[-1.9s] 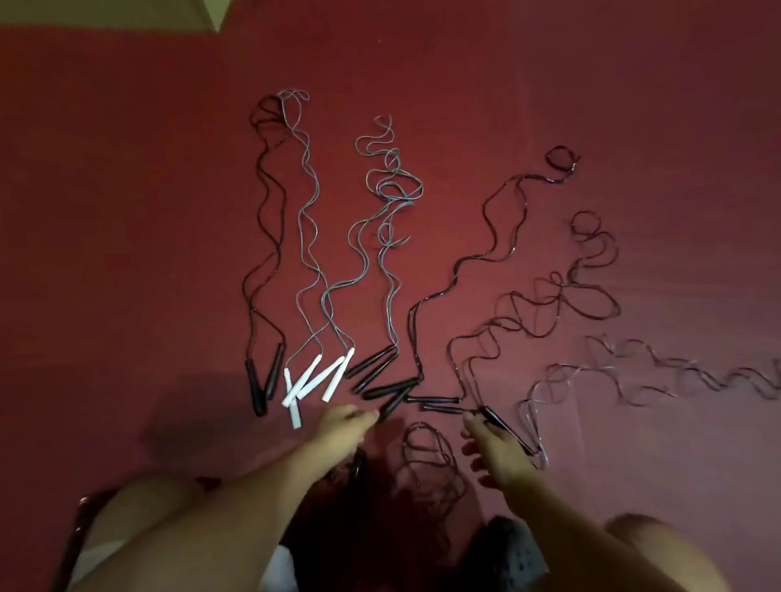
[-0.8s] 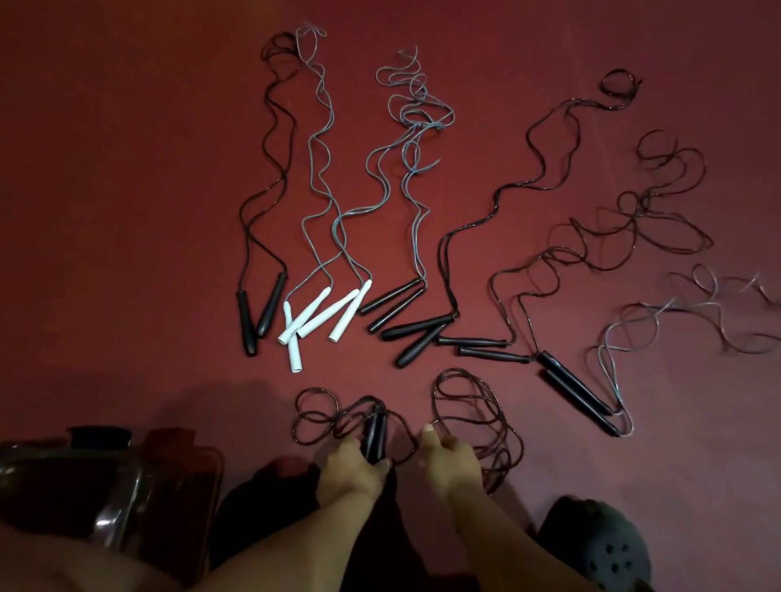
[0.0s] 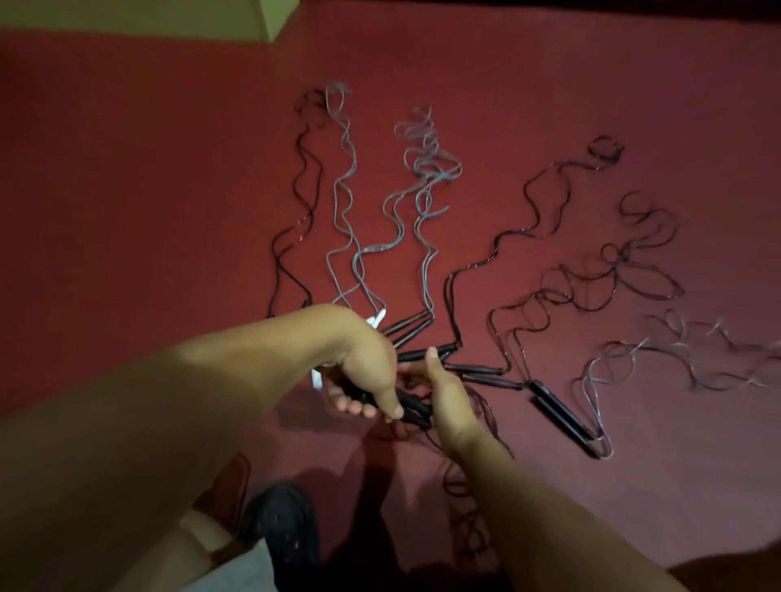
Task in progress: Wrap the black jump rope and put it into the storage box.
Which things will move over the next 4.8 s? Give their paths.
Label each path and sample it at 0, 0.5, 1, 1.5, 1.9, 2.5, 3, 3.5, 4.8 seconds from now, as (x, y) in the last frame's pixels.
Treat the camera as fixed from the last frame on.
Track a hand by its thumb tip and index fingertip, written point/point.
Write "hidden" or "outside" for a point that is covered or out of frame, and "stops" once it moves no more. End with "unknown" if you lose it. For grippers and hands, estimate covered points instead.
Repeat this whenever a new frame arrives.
black jump rope: (405, 405) (461, 301) (474, 180) (428, 170) (422, 187) (319, 122) (432, 249) (444, 218) (380, 212)
left hand: (397, 405)/(384, 409) (449, 324)/(440, 339) (447, 137)/(430, 121) (409, 92)/(450, 114) (407, 110)/(437, 130) (340, 109)/(335, 129) (482, 170)/(463, 270) (459, 219)/(453, 255) (385, 226)/(388, 237)
right hand: (433, 350)/(397, 374) (527, 163)/(441, 287) (516, 186)/(495, 215) (453, 192)/(422, 212) (452, 201)/(426, 239) (471, 251)/(499, 268) (466, 158)/(455, 192) (494, 156)/(482, 185) (535, 207)/(590, 228)

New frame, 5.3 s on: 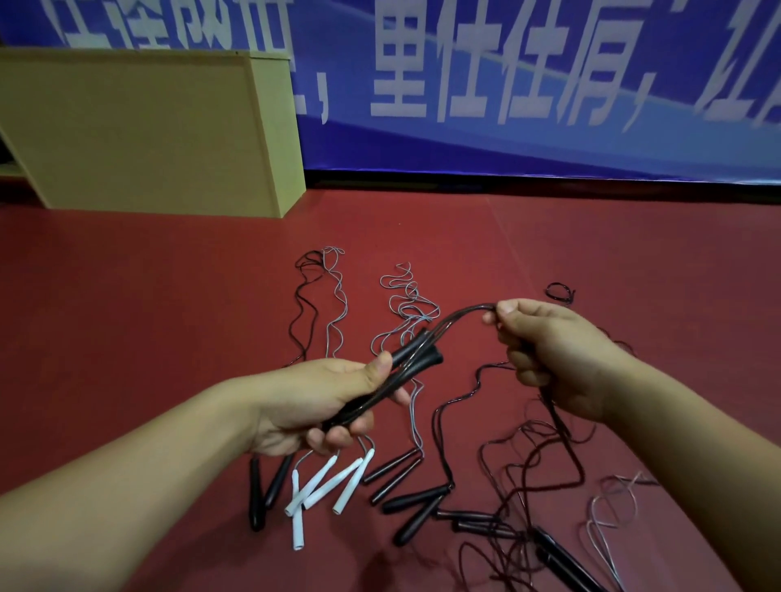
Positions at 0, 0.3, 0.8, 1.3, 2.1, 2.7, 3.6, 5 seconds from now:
black jump rope: (393, 378) (421, 402) (347, 326) (355, 353) (445, 436) (392, 334) (353, 317) (438, 345)
right hand: (497, 309)/(484, 324) (480, 323)/(473, 342) (448, 385)/(449, 388) (438, 374)/(434, 399) (465, 365)/(474, 366) (431, 368)/(429, 394) (431, 378)/(446, 386) (444, 362)/(447, 387)

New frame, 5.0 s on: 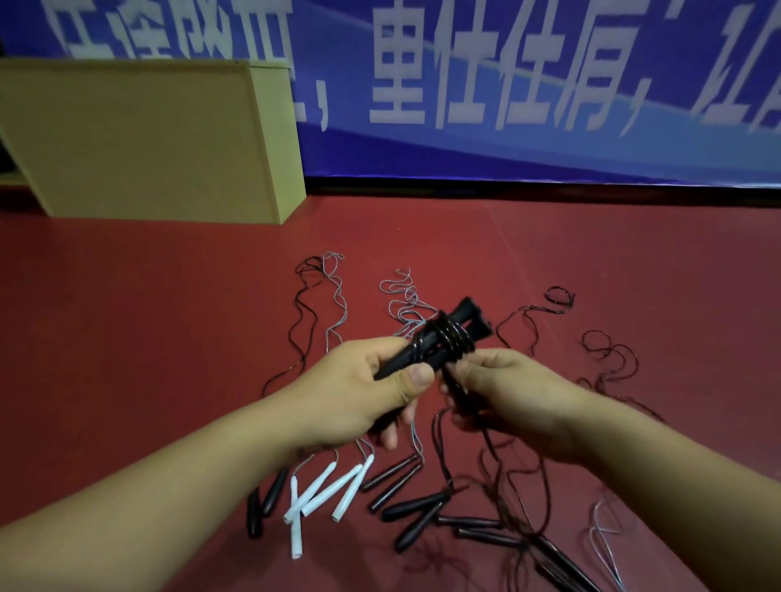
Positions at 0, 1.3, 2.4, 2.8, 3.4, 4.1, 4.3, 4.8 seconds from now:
black jump rope: (433, 345) (379, 365) (451, 477) (432, 359) (376, 318) (390, 393) (427, 422) (464, 435)
left hand: (438, 365)/(422, 388) (370, 395)/(371, 395) (427, 500)/(417, 502) (432, 393)/(433, 404) (373, 343)/(368, 364) (378, 413)/(358, 417) (409, 443)/(383, 439) (443, 464)/(424, 467)
right hand: (440, 362)/(443, 388) (439, 368)/(428, 386) (435, 406)/(448, 400) (436, 377)/(434, 397) (412, 389)/(425, 410) (444, 341)/(444, 367) (457, 334)/(464, 359) (459, 353)/(499, 375)

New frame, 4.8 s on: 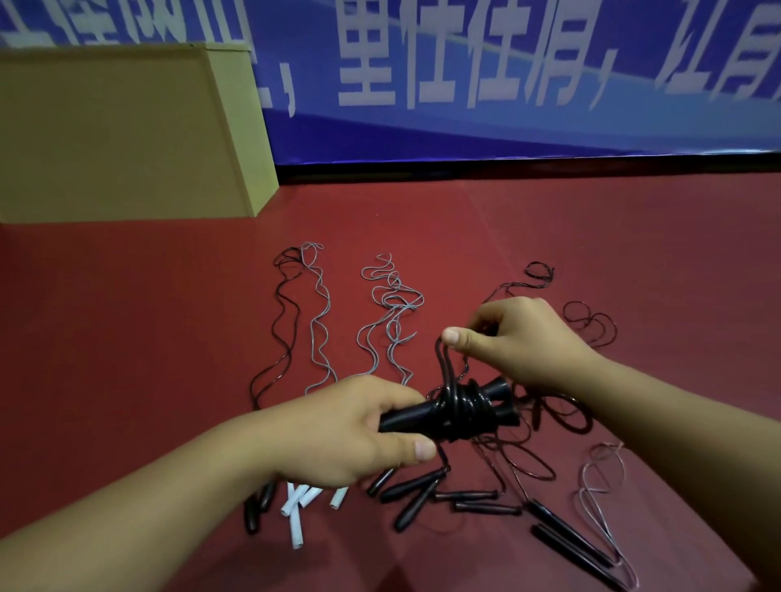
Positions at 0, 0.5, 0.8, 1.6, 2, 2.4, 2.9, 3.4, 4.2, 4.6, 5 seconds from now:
black jump rope: (454, 413) (407, 322) (358, 317) (355, 361) (420, 437) (458, 461) (403, 322) (370, 312) (306, 302) (302, 307) (287, 316)
left hand: (435, 443)/(416, 448) (406, 355)/(391, 382) (353, 339)/(351, 361) (346, 379)/(321, 388) (399, 453)/(371, 447) (430, 478)/(404, 480) (390, 351)/(389, 376) (354, 338)/(350, 362) (298, 323)/(291, 347) (294, 327)/(288, 347) (280, 336)/(269, 356)
right hand: (444, 331)/(485, 351) (405, 359)/(439, 383) (397, 385)/(403, 396) (398, 381)/(387, 389) (425, 340)/(428, 361) (428, 383)/(442, 376) (416, 376)/(433, 396) (388, 422)/(382, 391) (442, 359)/(442, 371) (416, 380)/(437, 400) (419, 343)/(468, 379)

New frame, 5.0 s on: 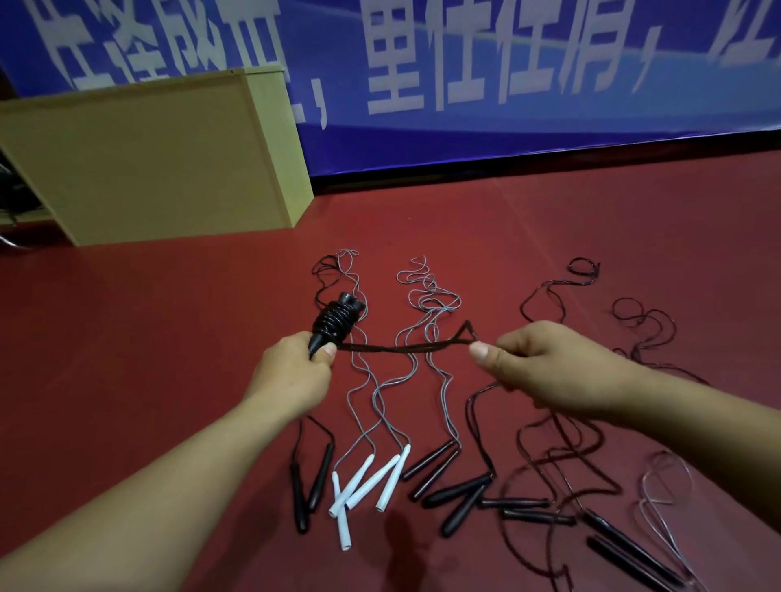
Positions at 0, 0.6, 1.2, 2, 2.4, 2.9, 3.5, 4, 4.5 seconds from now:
black jump rope: (334, 323) (334, 323) (438, 444) (427, 304) (383, 307) (406, 357) (458, 367) (408, 312) (400, 334)
left hand: (327, 342)/(318, 362) (326, 343)/(320, 361) (408, 449)/(407, 448) (420, 337)/(422, 349) (371, 333)/(374, 347) (388, 376)/(378, 387) (440, 397)/(441, 394) (397, 337)/(407, 353) (382, 352)/(375, 369)
right hand: (466, 347)/(519, 383) (497, 340)/(495, 357) (496, 310)/(497, 330) (470, 358)/(497, 390) (463, 374)/(471, 377) (470, 333)/(464, 347) (481, 340)/(495, 367) (439, 400)/(431, 390) (444, 395)/(445, 403)

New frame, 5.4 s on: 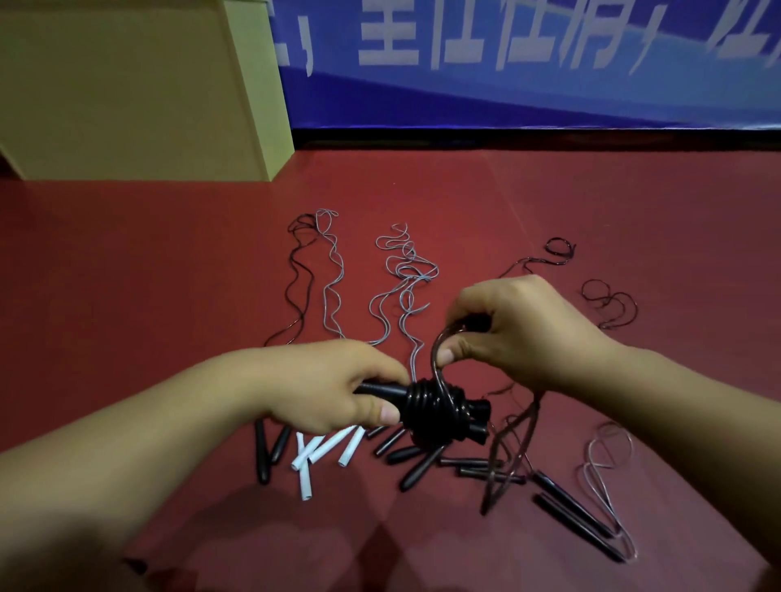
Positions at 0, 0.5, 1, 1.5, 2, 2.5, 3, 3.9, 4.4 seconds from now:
black jump rope: (433, 411) (468, 380) (440, 265) (421, 261) (388, 284) (384, 316) (396, 366) (487, 405) (421, 269)
left hand: (399, 414)/(400, 418) (437, 403)/(436, 415) (422, 308)/(438, 307) (409, 278)/(422, 305) (373, 296)/(374, 322) (362, 327)/(348, 335) (382, 373)/(353, 377) (450, 394)/(449, 406) (394, 291)/(398, 306)

